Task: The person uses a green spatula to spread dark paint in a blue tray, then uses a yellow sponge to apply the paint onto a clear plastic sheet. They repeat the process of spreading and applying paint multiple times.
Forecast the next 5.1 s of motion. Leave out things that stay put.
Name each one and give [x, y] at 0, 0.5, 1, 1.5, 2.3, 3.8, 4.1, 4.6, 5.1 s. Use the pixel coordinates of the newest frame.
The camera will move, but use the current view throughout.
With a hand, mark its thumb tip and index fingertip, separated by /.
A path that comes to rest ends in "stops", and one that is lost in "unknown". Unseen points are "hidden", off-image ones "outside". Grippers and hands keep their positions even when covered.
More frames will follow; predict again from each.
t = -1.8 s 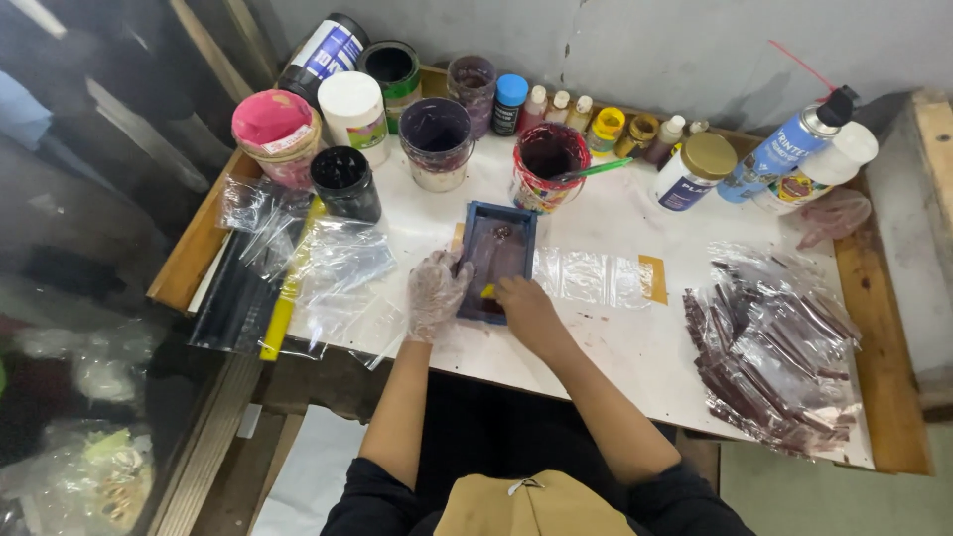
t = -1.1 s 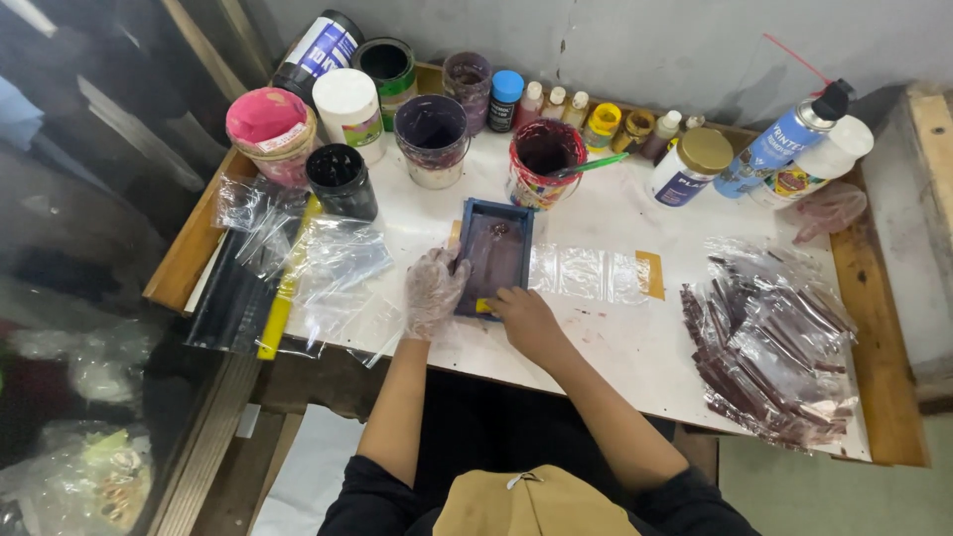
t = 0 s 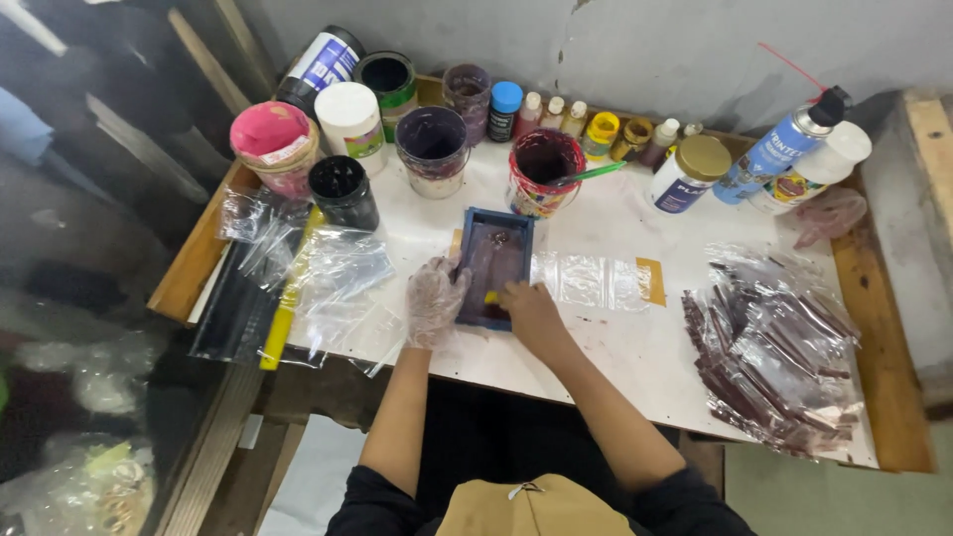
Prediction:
yellow sponge squeegee: [493, 298] [492, 280] [495, 267] [499, 282] [499, 262] [494, 288] [499, 252] [503, 254] [493, 281]
right hand: [510, 306]/[501, 306] [504, 289]/[501, 290] [506, 275]/[505, 274] [514, 287]/[511, 288] [509, 272]/[505, 271] [510, 295]/[504, 293] [510, 259]/[506, 260] [510, 260]/[509, 261] [510, 289]/[501, 284]

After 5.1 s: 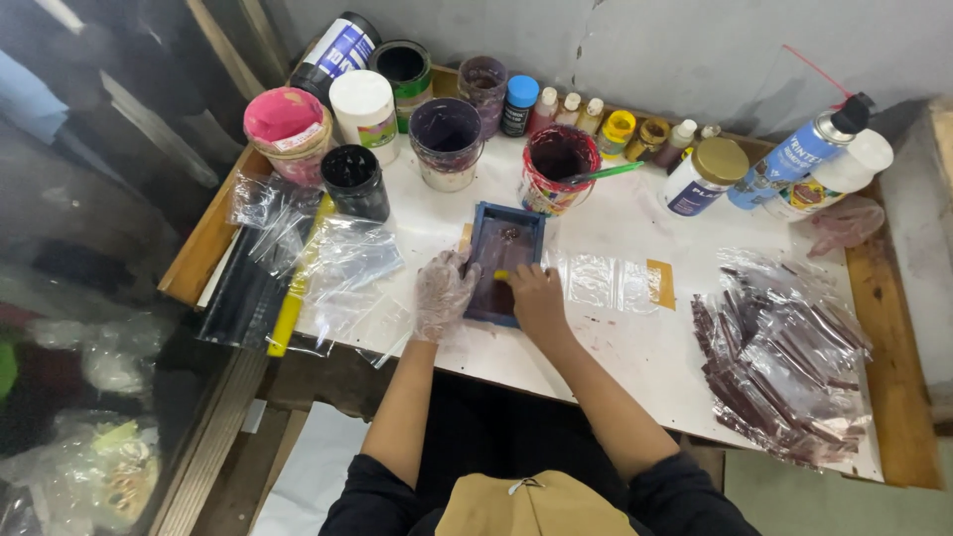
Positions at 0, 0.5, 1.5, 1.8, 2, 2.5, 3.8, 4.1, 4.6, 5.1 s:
blue screen-printing frame: [505, 264] [504, 265] [503, 264] [505, 266] [503, 264] [505, 263] [475, 250] [424, 281] [393, 313] [396, 320]
yellow sponge squeegee: [502, 275] [502, 274] [498, 283] [510, 252] [505, 267] [497, 308] [475, 308] [435, 349] [406, 382] [406, 390]
left hand: [477, 267]/[470, 257] [477, 268]/[471, 257] [477, 267]/[470, 259] [478, 266]/[470, 257] [477, 267]/[470, 257] [479, 265]/[469, 255] [448, 271]/[437, 261] [402, 321]/[394, 308] [370, 341]/[347, 327] [372, 355]/[351, 334]
right hand: [518, 284]/[510, 279] [517, 281]/[512, 278] [510, 291]/[506, 288] [520, 261]/[516, 258] [516, 281]/[510, 278] [502, 321]/[504, 307] [561, 306]/[554, 283] [563, 309]/[559, 285] [519, 303]/[519, 272] [512, 299]/[512, 271]

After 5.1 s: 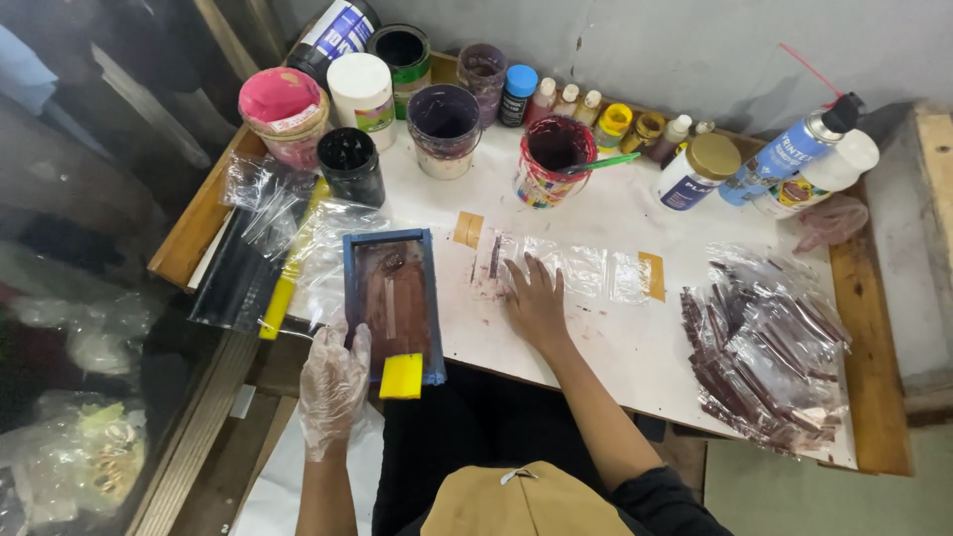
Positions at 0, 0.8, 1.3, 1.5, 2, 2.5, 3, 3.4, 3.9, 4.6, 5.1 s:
blue screen-printing frame: [393, 307] [423, 305] [506, 268] [520, 261] [522, 259] [524, 256] [524, 255] [505, 254] [433, 296] [434, 306] [513, 264]
yellow sponge squeegee: [402, 375] [427, 373] [501, 325] [514, 314] [519, 305] [519, 305] [519, 305] [504, 303] [440, 357] [440, 368] [507, 314]
left hand: [369, 341]/[348, 320] [390, 353]/[388, 315] [468, 288]/[476, 275] [484, 274]/[488, 265] [488, 270]/[490, 262] [497, 264]/[487, 259] [499, 262]/[487, 255] [482, 263]/[473, 260] [398, 332]/[405, 312] [402, 333]/[404, 320] [480, 272]/[479, 263]
right hand: [508, 289]/[508, 262] [523, 264]/[530, 236] [568, 285]/[576, 261] [558, 291]/[559, 260] [560, 288]/[553, 262] [557, 285]/[552, 262] [554, 284]/[551, 261] [558, 286]/[556, 260] [530, 292]/[532, 262] [516, 274]/[521, 250] [545, 296]/[544, 266]

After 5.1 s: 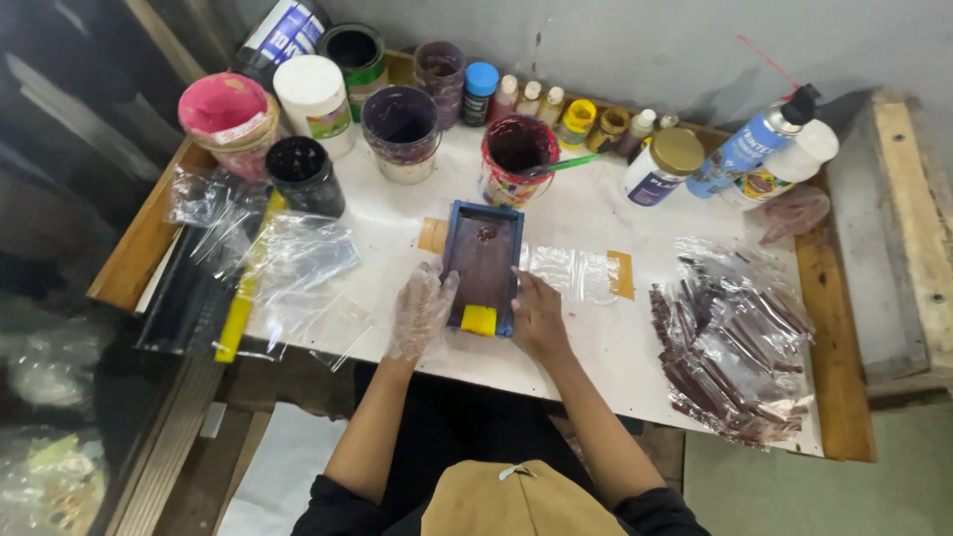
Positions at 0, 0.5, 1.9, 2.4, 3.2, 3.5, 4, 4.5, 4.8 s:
yellow sponge squeegee: [478, 320] [481, 311] [477, 308] [496, 230] [497, 248] [485, 267] [484, 260] [484, 252] [483, 272]
left hand: [451, 277]/[449, 268] [454, 275]/[452, 267] [454, 270]/[457, 248] stops
right hand: [514, 301]/[513, 269] [514, 296]/[511, 270] [482, 330]/[477, 304] [503, 235]/[504, 227] [501, 252]/[503, 244] [496, 279]/[487, 271] [495, 273]/[489, 267] [491, 261]/[487, 257] [496, 274]/[488, 270]

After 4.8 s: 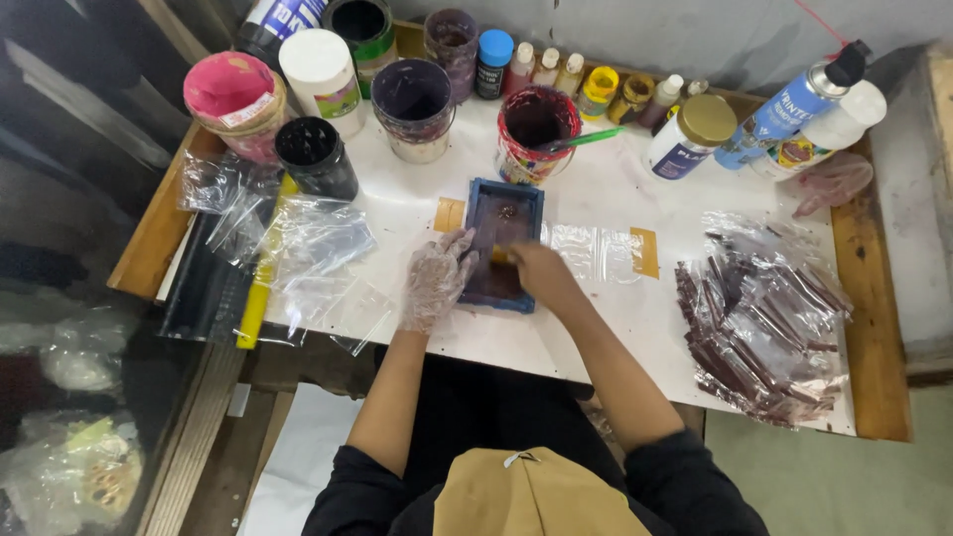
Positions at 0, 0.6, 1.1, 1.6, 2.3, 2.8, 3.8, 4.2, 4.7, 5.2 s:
yellow sponge squeegee: [502, 256] [506, 245] [503, 262] [502, 273] [505, 259] [500, 268] [504, 243] [507, 230] [505, 236] [501, 243]
right hand: [515, 258]/[506, 254] [518, 248]/[512, 246] [519, 264]/[510, 261] [521, 277]/[512, 277] [520, 264]/[513, 265] [518, 275]/[508, 273] [516, 255]/[511, 252] [521, 242]/[513, 236] [516, 250]/[511, 243] [515, 257]/[507, 249]

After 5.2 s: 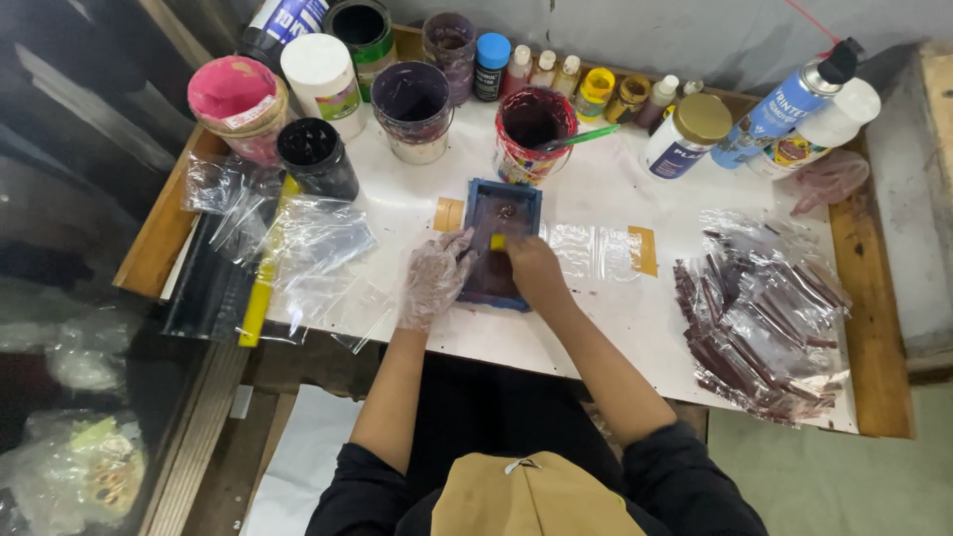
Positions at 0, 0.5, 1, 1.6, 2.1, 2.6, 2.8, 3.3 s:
yellow sponge squeegee: [499, 241] [495, 262] [494, 277] [492, 281] [495, 250] [498, 230] [494, 279] [501, 296]
right hand: [513, 254]/[505, 246] [514, 271]/[506, 267] [510, 284]/[504, 282] [509, 285]/[503, 285] [507, 259]/[503, 259] [508, 238]/[505, 240] [509, 284]/[503, 283] [511, 298]/[521, 264]

